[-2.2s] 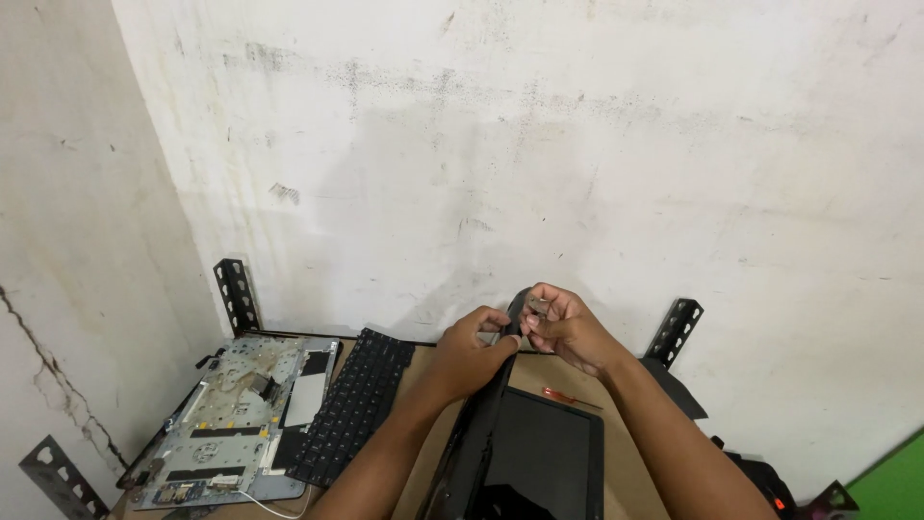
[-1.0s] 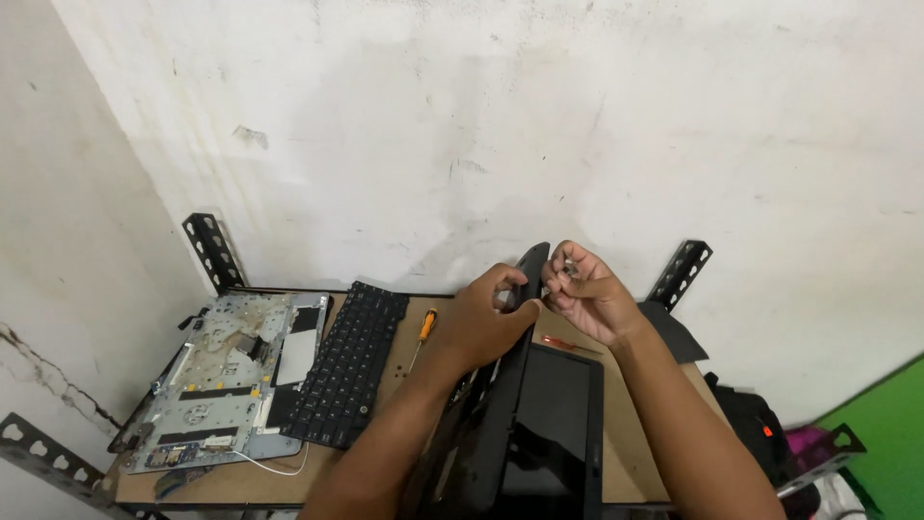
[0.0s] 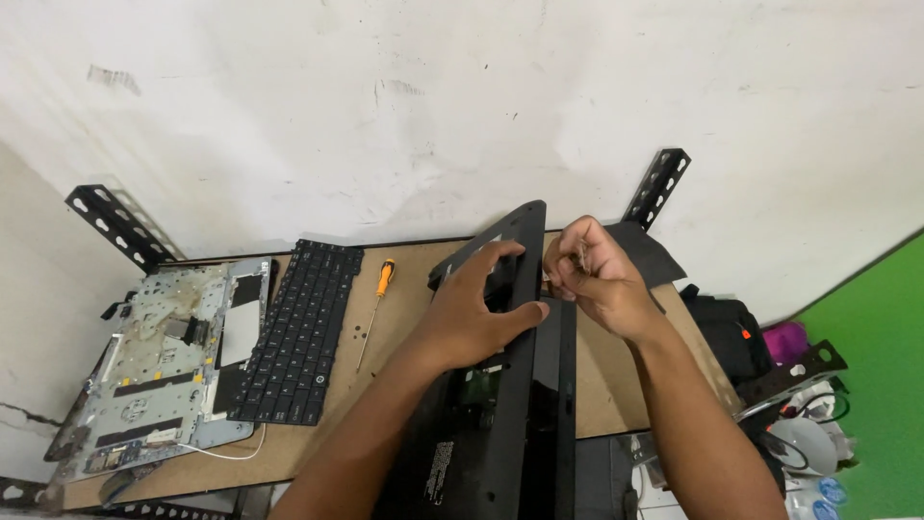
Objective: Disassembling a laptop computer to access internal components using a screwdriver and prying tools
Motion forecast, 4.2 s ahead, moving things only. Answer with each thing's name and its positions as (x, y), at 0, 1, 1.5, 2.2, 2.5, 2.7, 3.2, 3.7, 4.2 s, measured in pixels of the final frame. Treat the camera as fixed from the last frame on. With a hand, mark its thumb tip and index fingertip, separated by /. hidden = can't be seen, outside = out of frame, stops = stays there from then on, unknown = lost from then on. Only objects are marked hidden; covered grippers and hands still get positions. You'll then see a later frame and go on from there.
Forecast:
black laptop: (488, 373) (489, 374) (487, 374) (486, 379) (479, 378) (476, 376) (478, 353) stops
small metal prying tool: (575, 260) (575, 251) (571, 254) (569, 249) (559, 244) (555, 241) (557, 238) (556, 229) (554, 229)
left hand: (545, 305)/(521, 246) (546, 310)/(527, 250) (548, 308)/(527, 248) (548, 312)/(528, 253) (538, 316)/(526, 254) (528, 315)/(516, 255) (472, 508)/(482, 401) outside/(487, 416) outside/(486, 426)
right hand: (557, 260)/(565, 245) (556, 249)/(560, 243) (554, 245)/(559, 245) (547, 257)/(546, 248) (541, 250)/(538, 242) (538, 246)/(537, 238) (537, 252)/(544, 243) (538, 241)/(538, 236) (543, 249)/(538, 238)

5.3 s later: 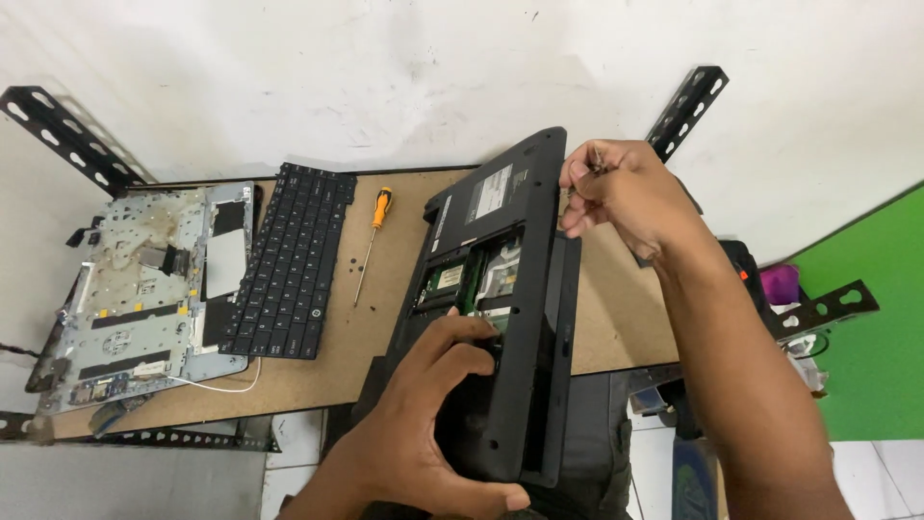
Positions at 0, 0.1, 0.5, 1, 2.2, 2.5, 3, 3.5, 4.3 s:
black laptop: (488, 295) (486, 294) (487, 296) (492, 297) (506, 298) (509, 300) (511, 303) (505, 300) (501, 301)
small metal prying tool: (588, 168) (587, 167) (579, 165) (577, 150) (601, 207) (600, 208) (619, 174) (604, 216) (603, 219)
left hand: (519, 502)/(497, 378) (519, 497)/(500, 377) (524, 497)/(501, 377) (522, 493)/(501, 378) (433, 478)/(453, 355) (427, 478)/(451, 355) (438, 478)/(463, 361) (431, 478)/(457, 360) (429, 481)/(458, 362)
right hand: (571, 172)/(567, 187) (571, 172)/(565, 185) (570, 178)/(566, 176) (567, 168)/(560, 164) (588, 214)/(605, 216) (583, 198)/(590, 220) (621, 173)/(621, 175) (586, 213)/(594, 225) (587, 212)/(595, 226)

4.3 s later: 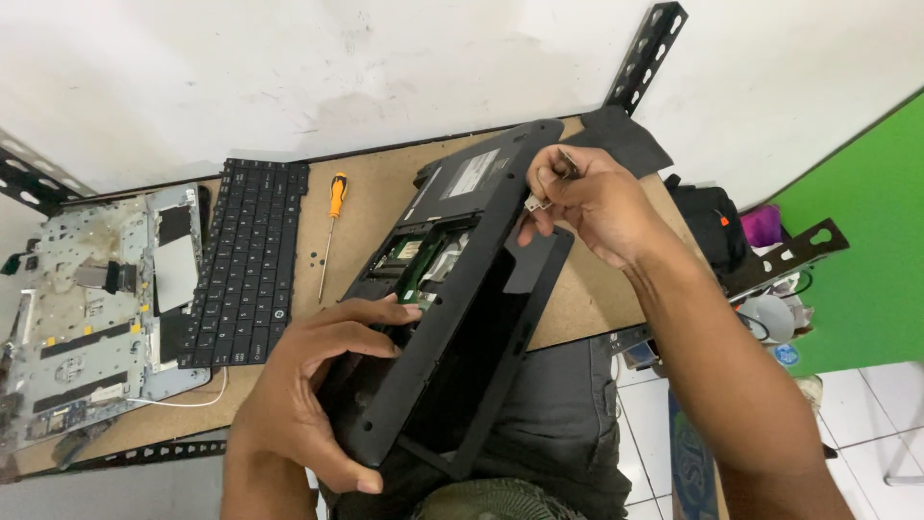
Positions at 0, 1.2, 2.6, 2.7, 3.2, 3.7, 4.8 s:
black laptop: (440, 286) (441, 273) (431, 261) (429, 258) (419, 254) (415, 258) (417, 280)
small metal prying tool: (552, 183) (537, 162) (538, 109) (535, 105) (521, 95) (535, 110) (554, 138)
left hand: (373, 488)/(402, 356) (409, 469)/(416, 348) (425, 449)/(427, 335) (425, 445)/(427, 331) (435, 435)/(427, 326) (475, 412)/(435, 339) (439, 488)/(430, 349)
right hand: (535, 178)/(543, 192) (536, 165)/(540, 162) (537, 91)/(532, 109) (531, 86)/(534, 107) (524, 99)/(529, 97) (527, 114)/(538, 116) (544, 131)/(548, 140)

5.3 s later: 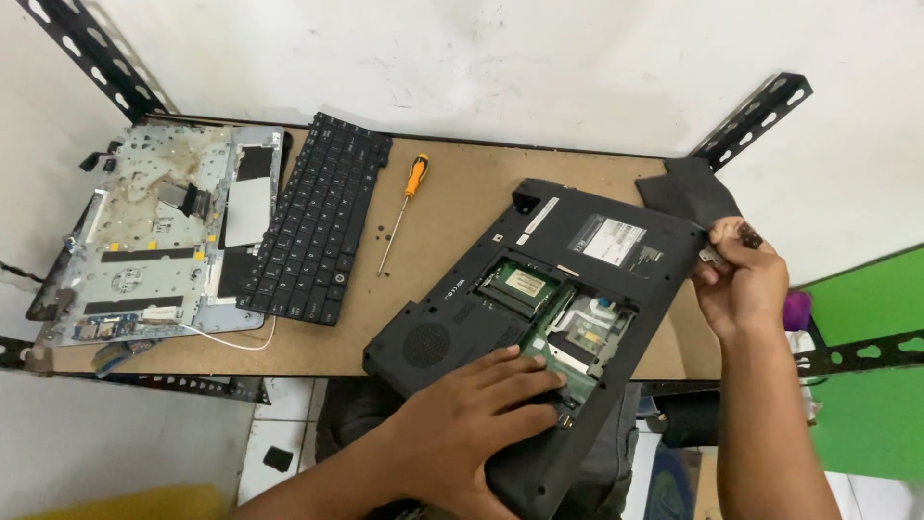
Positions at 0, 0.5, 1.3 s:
left hand: outside/(561, 419) (510, 516)/(562, 422) outside/(555, 413)

